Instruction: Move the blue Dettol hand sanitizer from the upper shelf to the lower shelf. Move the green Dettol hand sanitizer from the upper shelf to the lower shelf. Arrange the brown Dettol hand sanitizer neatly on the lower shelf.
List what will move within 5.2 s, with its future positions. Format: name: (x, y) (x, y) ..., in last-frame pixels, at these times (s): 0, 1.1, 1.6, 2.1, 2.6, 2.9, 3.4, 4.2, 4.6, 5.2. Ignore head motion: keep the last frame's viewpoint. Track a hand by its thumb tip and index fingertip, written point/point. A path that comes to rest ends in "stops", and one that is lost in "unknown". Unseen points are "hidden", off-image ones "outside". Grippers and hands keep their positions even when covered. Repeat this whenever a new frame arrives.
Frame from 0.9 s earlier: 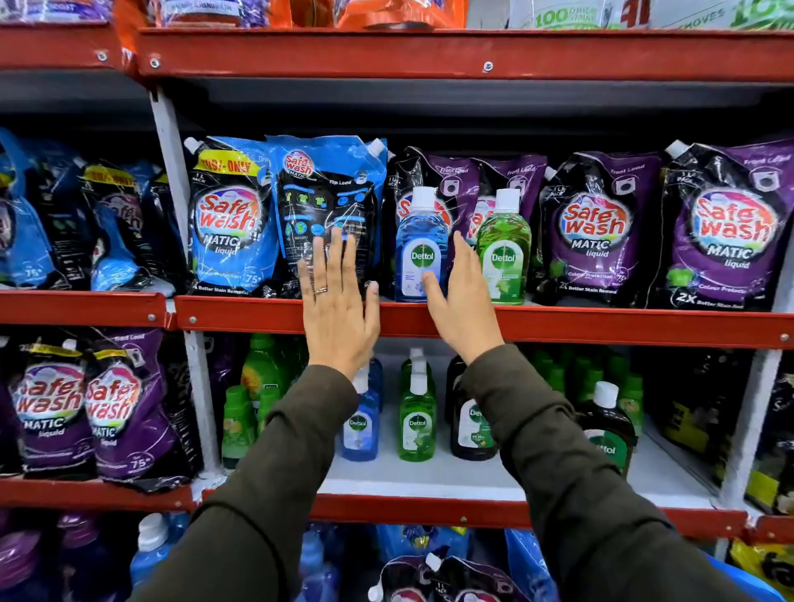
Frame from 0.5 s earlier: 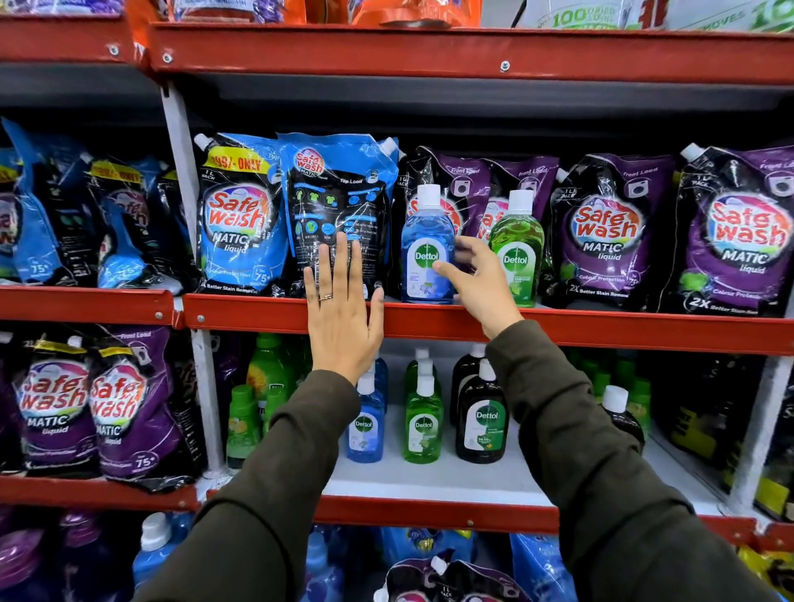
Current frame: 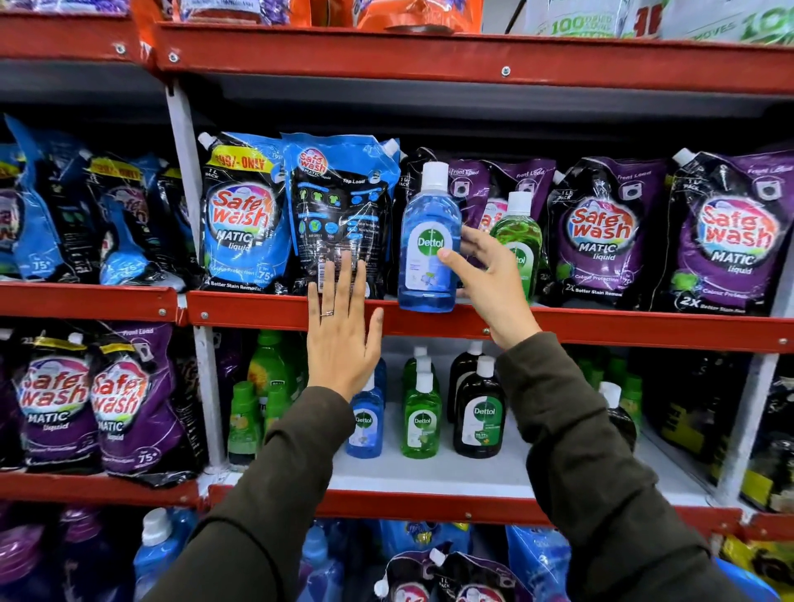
blue Dettol bottle: (431, 242) (362, 433) stops
green Dettol bottle: (517, 251) (517, 251) (517, 251) (517, 251) (517, 251) (513, 254) (514, 243) (469, 370) (437, 437) (427, 441)
left hand: (375, 308)/(355, 263) (349, 487)/(324, 451) (348, 486)/(323, 449) (361, 460)/(337, 419) (437, 348)/(412, 301) (449, 323)/(423, 277) (449, 325)/(423, 278) (416, 417)/(393, 372) (416, 509)/(401, 466) (416, 519)/(401, 476)
right hand: (445, 253)/(457, 231) (372, 443)/(384, 421) (371, 448)/(382, 428) (402, 434)/(411, 411) (488, 326)/(505, 301) (519, 264)/(547, 236) (520, 249)/(530, 234) (476, 375)/(481, 351) (440, 443)/(450, 420) (432, 447)/(440, 427)

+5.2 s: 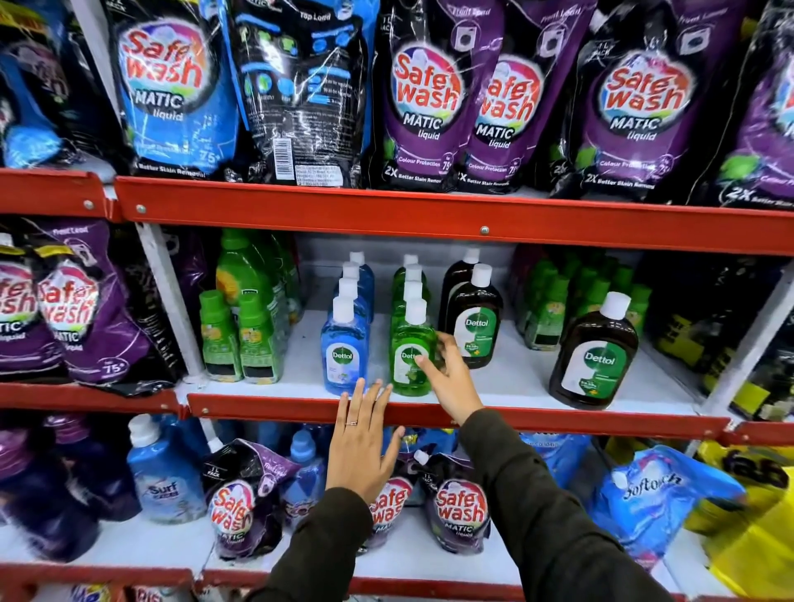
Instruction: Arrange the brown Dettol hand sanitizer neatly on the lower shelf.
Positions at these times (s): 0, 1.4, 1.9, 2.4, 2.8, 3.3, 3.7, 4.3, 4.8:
brown Dettol bottle: (595, 356) (574, 356) (494, 345) (485, 346) (490, 346) (487, 347) stops
left hand: (400, 426)/(386, 386) (406, 421)/(386, 396) (405, 423)/(388, 393) (459, 415)/(450, 373) (488, 363)/(450, 345) (479, 365)/(448, 348) (421, 378)/(406, 353) (403, 363)/(390, 344) (403, 366)/(388, 344)
right hand: (418, 358)/(428, 338) (573, 366)/(589, 348) (499, 360)/(508, 338) (494, 359)/(504, 337) (516, 351)/(496, 345) (512, 354)/(501, 344) (485, 369)/(477, 356) (438, 356)/(428, 348) (432, 359)/(424, 353)

